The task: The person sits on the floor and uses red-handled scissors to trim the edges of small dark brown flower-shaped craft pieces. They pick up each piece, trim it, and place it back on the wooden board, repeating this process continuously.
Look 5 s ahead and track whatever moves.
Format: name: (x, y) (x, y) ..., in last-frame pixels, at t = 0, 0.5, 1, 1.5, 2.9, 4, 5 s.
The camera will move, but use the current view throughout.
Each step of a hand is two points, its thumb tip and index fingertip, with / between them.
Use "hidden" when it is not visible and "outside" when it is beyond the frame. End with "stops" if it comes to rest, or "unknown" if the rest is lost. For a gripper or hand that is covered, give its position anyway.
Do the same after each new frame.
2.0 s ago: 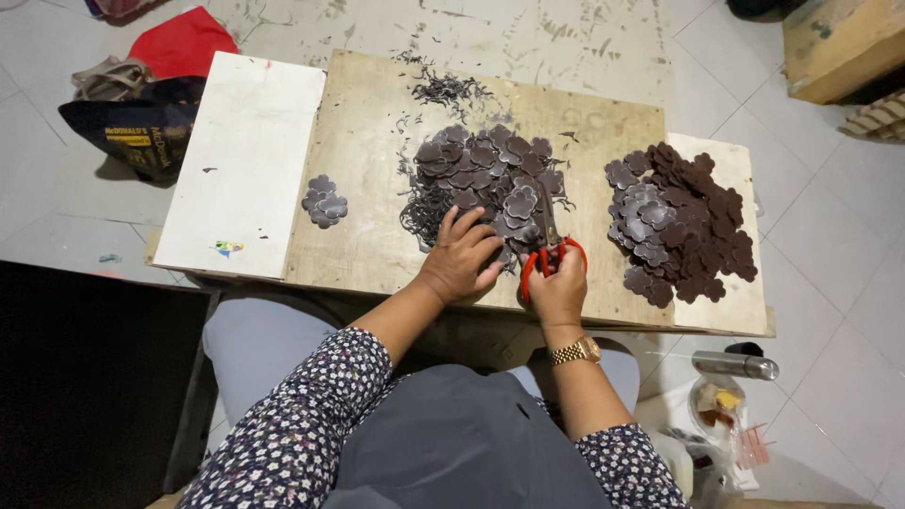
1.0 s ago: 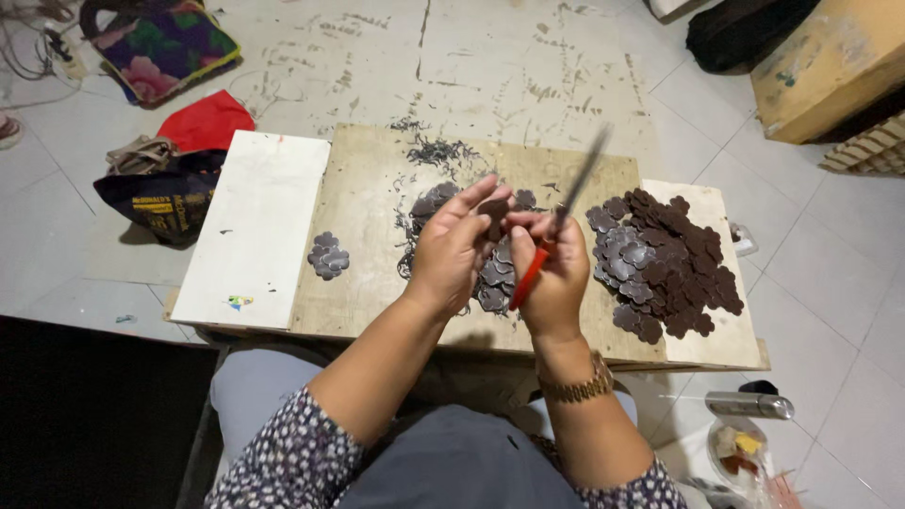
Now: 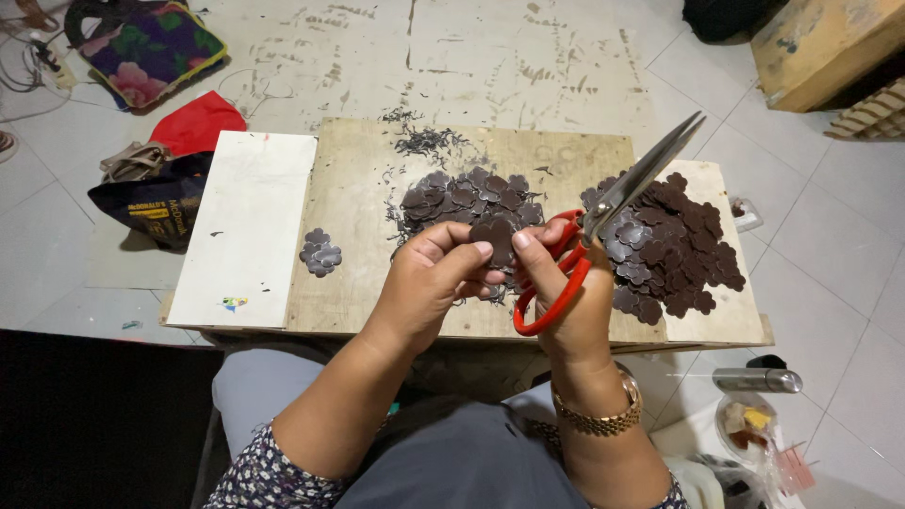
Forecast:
red-handled scissors: (591, 226) (538, 250) (563, 247) (614, 251) (510, 294) (505, 303) (508, 308)
dark brown flower-shaped piece: (492, 239) (472, 220) (490, 241) (511, 265) (480, 233) (472, 241) (467, 244)
left hand: (483, 246)/(486, 246) (467, 231)/(470, 221) (474, 241)/(490, 209) (477, 252)/(434, 187) (482, 243)/(469, 242) (475, 250)/(459, 250) (472, 256)/(457, 249)
right hand: (525, 239)/(545, 240) (498, 279)/(518, 260) (536, 264)/(537, 265) (538, 274)/(558, 273) (511, 317)/(478, 310) (516, 339)/(482, 334) (510, 340)/(502, 345)

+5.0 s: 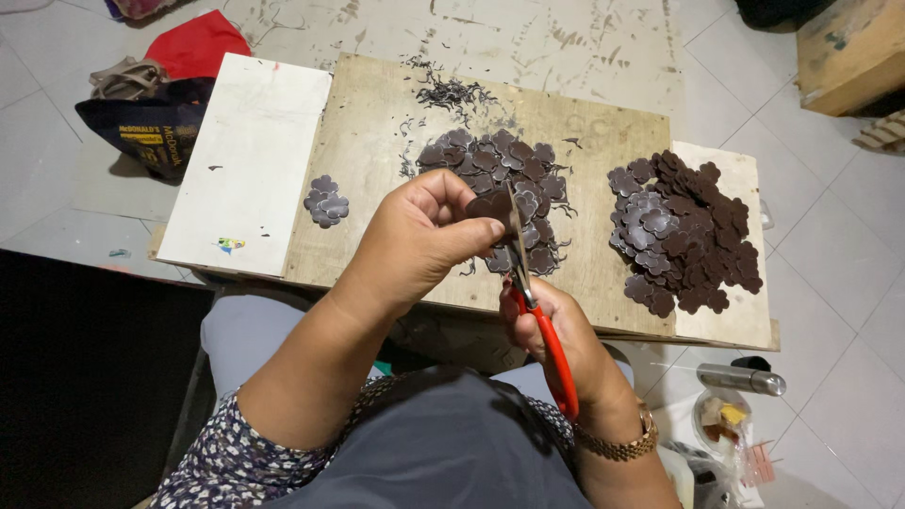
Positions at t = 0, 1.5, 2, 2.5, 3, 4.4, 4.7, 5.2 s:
dark brown flower-shaped piece: (491, 213) (499, 219) (503, 224) (506, 226) (508, 226) (499, 222) (500, 226) (493, 222)
left hand: (494, 227)/(478, 218) (502, 230)/(490, 221) (502, 230)/(491, 224) (506, 232)/(497, 226) (505, 231)/(495, 231) (503, 235)/(490, 224) (501, 233)/(490, 225) (497, 231)/(482, 225)
right hand: (525, 321)/(510, 323) (537, 321)/(500, 323) (535, 332)/(483, 307) (536, 327)/(490, 304) (530, 333)/(487, 283) (523, 319)/(500, 308) (530, 332)/(488, 305) (525, 319)/(504, 317)

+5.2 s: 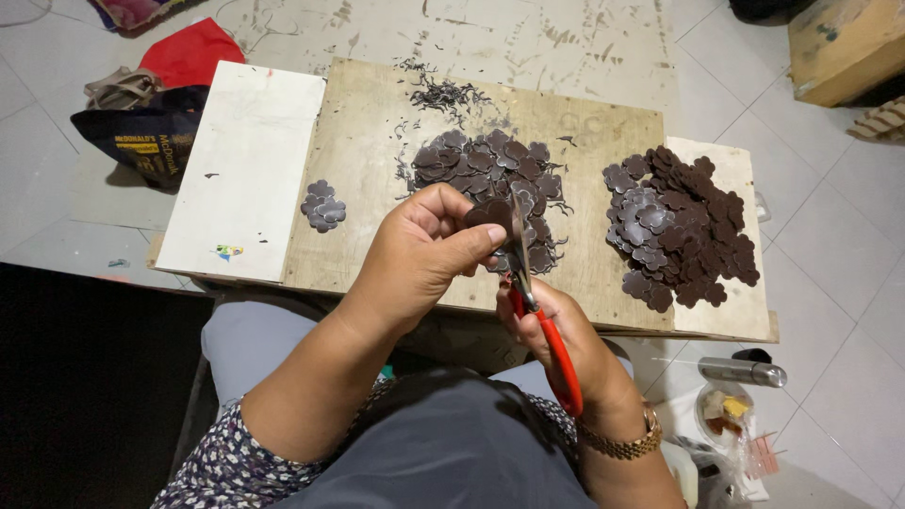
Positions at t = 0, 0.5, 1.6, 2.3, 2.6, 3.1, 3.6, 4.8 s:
red-handled scissors: (520, 283) (524, 287) (525, 270) (506, 277) (510, 279) (512, 275) (516, 276) (501, 282)
dark brown flower-shaped piece: (489, 222) (502, 238) (508, 232) (477, 216) (477, 217) (477, 221) (482, 220) (472, 219)
left hand: (493, 231)/(478, 225) (507, 244)/(496, 244) (509, 233)/(496, 239) (480, 213)/(484, 224) (482, 214)/(483, 227) (482, 215)/(484, 224) (492, 226)/(498, 229) (478, 229)/(470, 200)
right hand: (523, 317)/(503, 316) (537, 329)/(489, 296) (532, 299)/(503, 303) (503, 309)/(480, 303) (512, 306)/(479, 305) (513, 297)/(487, 306) (517, 298)/(496, 312) (502, 313)/(479, 319)

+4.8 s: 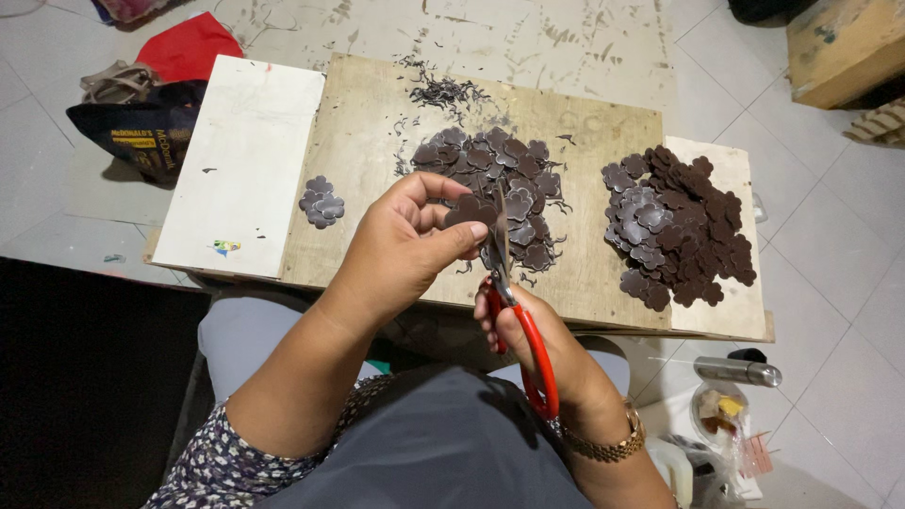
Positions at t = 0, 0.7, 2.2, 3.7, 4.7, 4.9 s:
dark brown flower-shaped piece: (471, 216) (468, 215) (476, 221) (482, 226) (486, 227) (493, 226)
left hand: (477, 227)/(469, 197) (474, 226)/(459, 192) (480, 232)/(465, 214) (485, 232)/(471, 226) (485, 227)/(487, 228) (493, 222)/(487, 225)
right hand: (500, 310)/(477, 316) (503, 310)/(496, 328) (505, 317)/(475, 316) (514, 319)/(481, 317) (524, 314)/(480, 309) (521, 309)/(486, 307)

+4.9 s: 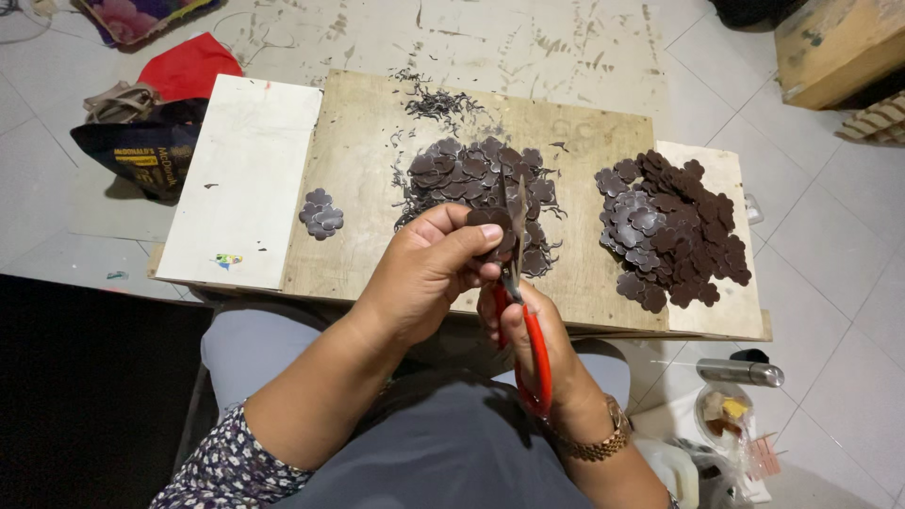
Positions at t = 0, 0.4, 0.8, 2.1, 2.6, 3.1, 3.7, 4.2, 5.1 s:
dark brown flower-shaped piece: (489, 232) (493, 232) (483, 222) (472, 238) (464, 238) (466, 232) (461, 228) (469, 220) (470, 218)
left hand: (488, 228)/(483, 231) (493, 229)/(485, 236) (481, 224)/(482, 220) (469, 228)/(469, 233) (467, 228)/(467, 229) (477, 237)/(482, 238) (470, 233)/(475, 235) stops
right hand: (518, 312)/(485, 312) (509, 301)/(484, 305) (512, 293)/(492, 314) (509, 314)/(479, 326) (507, 313)/(491, 333) (506, 312)/(483, 323) (500, 307)/(493, 332) (502, 310)/(479, 322) (500, 309)/(483, 325)

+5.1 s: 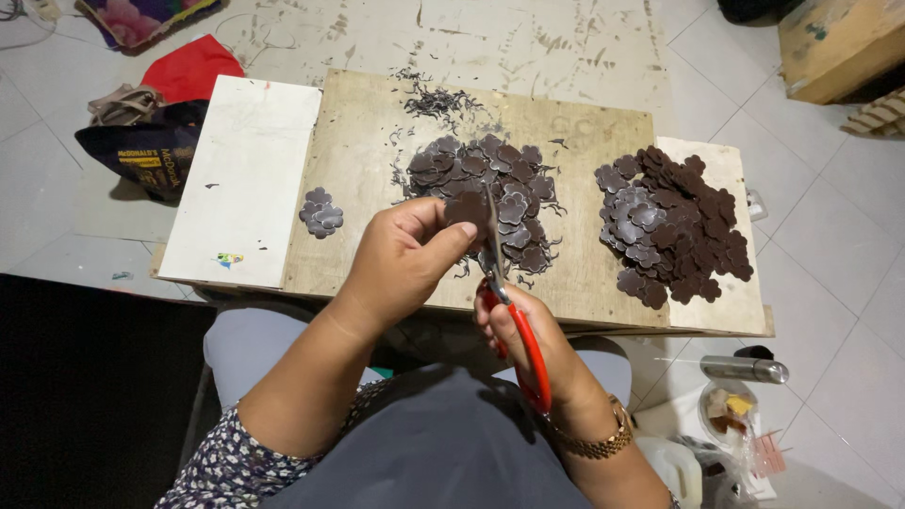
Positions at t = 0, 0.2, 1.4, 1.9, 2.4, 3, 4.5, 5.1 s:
left hand: (468, 228)/(476, 236) (468, 232)/(470, 244) (463, 220)/(463, 232) (470, 222)/(469, 237) (470, 222)/(471, 235) (463, 214)/(454, 200) (474, 233)/(465, 221) (474, 228)/(464, 214)

